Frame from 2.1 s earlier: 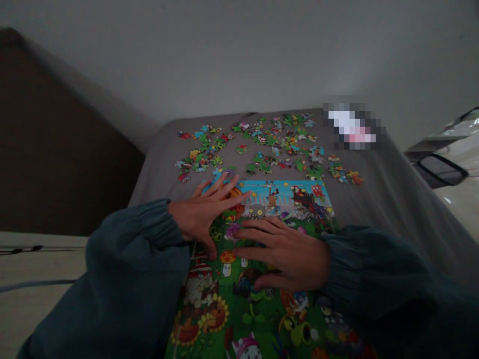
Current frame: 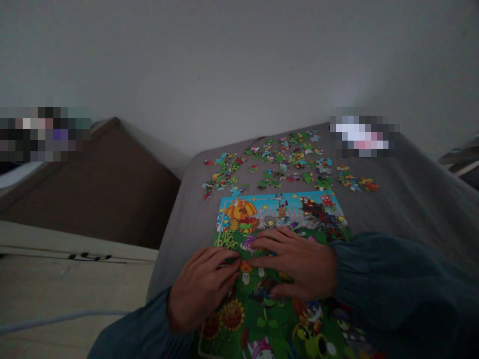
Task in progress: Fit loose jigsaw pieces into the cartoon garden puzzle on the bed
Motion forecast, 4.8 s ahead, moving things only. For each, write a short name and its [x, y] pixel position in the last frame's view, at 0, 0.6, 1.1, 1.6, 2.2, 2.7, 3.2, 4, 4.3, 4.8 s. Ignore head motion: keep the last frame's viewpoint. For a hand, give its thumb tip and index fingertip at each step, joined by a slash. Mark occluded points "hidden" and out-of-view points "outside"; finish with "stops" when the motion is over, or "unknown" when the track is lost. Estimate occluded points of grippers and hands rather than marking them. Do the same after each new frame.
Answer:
green patterned jigsaw piece: hidden hidden hidden hidden hidden hidden hidden hidden [229, 183] [270, 210]
left hand: [237, 269]/[242, 266] [229, 263]/[237, 264] [224, 262]/[236, 264] [213, 274]/[229, 268] [235, 300]/[239, 269] unknown
right hand: [271, 303]/[247, 266] [270, 304]/[250, 267] [269, 303]/[248, 267] [266, 303]/[246, 265] [266, 300]/[245, 263] [265, 296]/[244, 263] [258, 278]/[244, 259] [256, 263]/[246, 237] [289, 192]/[279, 190] [267, 212]/[266, 213]

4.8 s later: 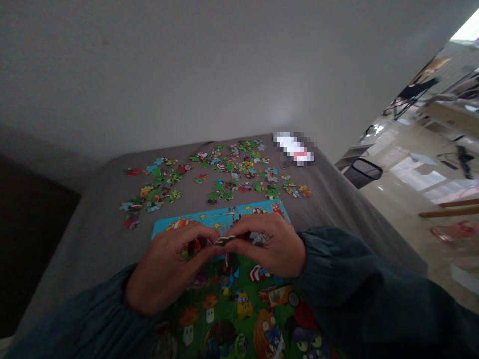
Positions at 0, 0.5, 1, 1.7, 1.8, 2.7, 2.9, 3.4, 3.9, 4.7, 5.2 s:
green patterned jigsaw piece: [225, 240] [243, 191] [245, 192] [228, 197] [227, 197] [233, 193] [234, 195] [234, 197] [234, 225] [231, 212] [229, 212]
green patterned jigsaw piece: hidden hidden hidden hidden hidden hidden hidden [169, 169] [219, 230] [219, 223] [220, 223]
left hand: [224, 245]/[218, 248] [184, 201]/[181, 203] [162, 199]/[167, 194] [173, 202]/[174, 196] [174, 203]/[173, 198] unknown
right hand: [221, 250]/[221, 247] [249, 193]/[246, 197] [247, 197]/[245, 191] [224, 203]/[222, 196] [225, 203]/[224, 197] [233, 195]/[229, 196] [233, 197]/[229, 198] [233, 199]/[231, 199] [230, 235]/[229, 232] [228, 221]/[229, 214] [228, 218]/[233, 216]

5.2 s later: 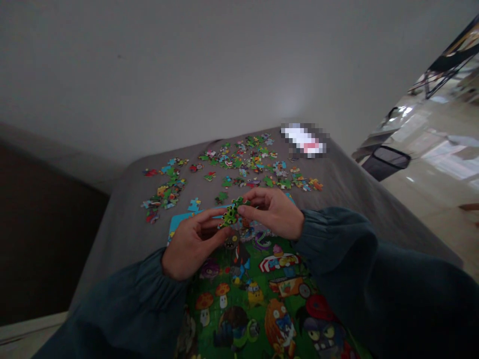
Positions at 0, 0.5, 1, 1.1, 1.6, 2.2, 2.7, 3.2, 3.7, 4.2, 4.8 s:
green patterned jigsaw piece: [237, 205] [235, 205] [237, 211] [236, 210] [234, 210] [238, 198] [238, 205] [237, 206] [237, 206] [232, 212] [214, 199]
green patterned jigsaw piece: [229, 216] [229, 215] [223, 216] [223, 216] [230, 224] [229, 219] [224, 214] [224, 217] [230, 221] [235, 232] [228, 214]
left hand: [240, 231]/[232, 215] [241, 231]/[236, 221] [237, 226]/[228, 233] [238, 230]/[228, 237] [237, 229]/[226, 248] [231, 221]/[230, 228] [224, 217]/[225, 217] [221, 213]/[222, 234] [230, 218]/[228, 225] [237, 229]/[231, 230] [213, 208]/[213, 212]
right hand: [236, 212]/[241, 209] [233, 214]/[241, 211] [233, 222]/[239, 213] [233, 221]/[238, 213] [233, 216]/[237, 212] [238, 205]/[244, 200] [239, 210]/[240, 207] [238, 211]/[241, 208] [236, 211]/[241, 207] [232, 221]/[239, 210] [235, 214]/[236, 206]

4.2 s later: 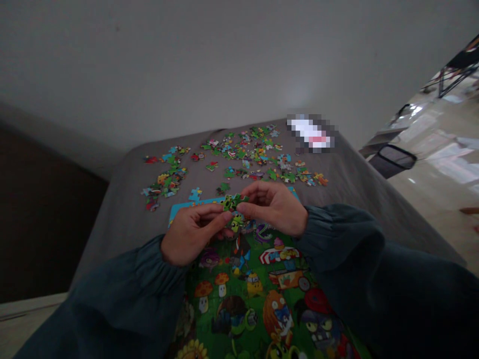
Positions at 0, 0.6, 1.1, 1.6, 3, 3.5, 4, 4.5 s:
green patterned jigsaw piece: [234, 202] [215, 189] [215, 188] [216, 190] [226, 201] [234, 206] [226, 196] [224, 199]
green patterned jigsaw piece: [237, 222] [229, 204] [228, 205] [230, 206] [233, 219] [234, 223] [228, 222] [233, 211]
left hand: [239, 220]/[231, 220] [214, 198]/[214, 202] [216, 198]/[215, 202] [218, 200]/[215, 203] [231, 213]/[225, 221] [234, 215]/[231, 232] [220, 206]/[221, 227] [229, 215]/[223, 221]
right hand: [234, 212]/[241, 201] [237, 205]/[238, 196] [234, 210]/[241, 202] [234, 214]/[240, 200] [233, 223]/[238, 225] [233, 223]/[240, 230] [232, 226]/[234, 226] [233, 219]/[241, 215]

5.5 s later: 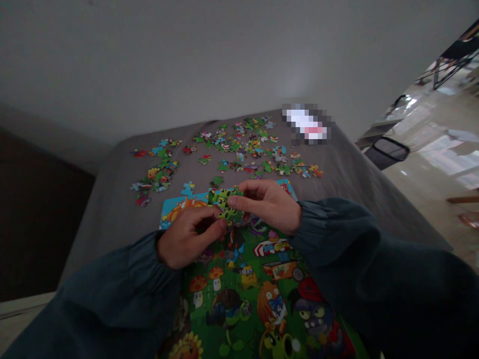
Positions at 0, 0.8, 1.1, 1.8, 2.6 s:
green patterned jigsaw piece: [218, 197] [214, 205] [213, 203] [209, 208] [205, 209]
left hand: [229, 221]/[224, 239] [227, 213]/[224, 216] [223, 210]/[220, 213] [218, 211]/[218, 214] [216, 212]/[219, 213]
right hand: [222, 205]/[234, 207] [222, 210]/[225, 211] [224, 207]/[227, 210] [224, 216]/[227, 214] [222, 215]/[231, 217]

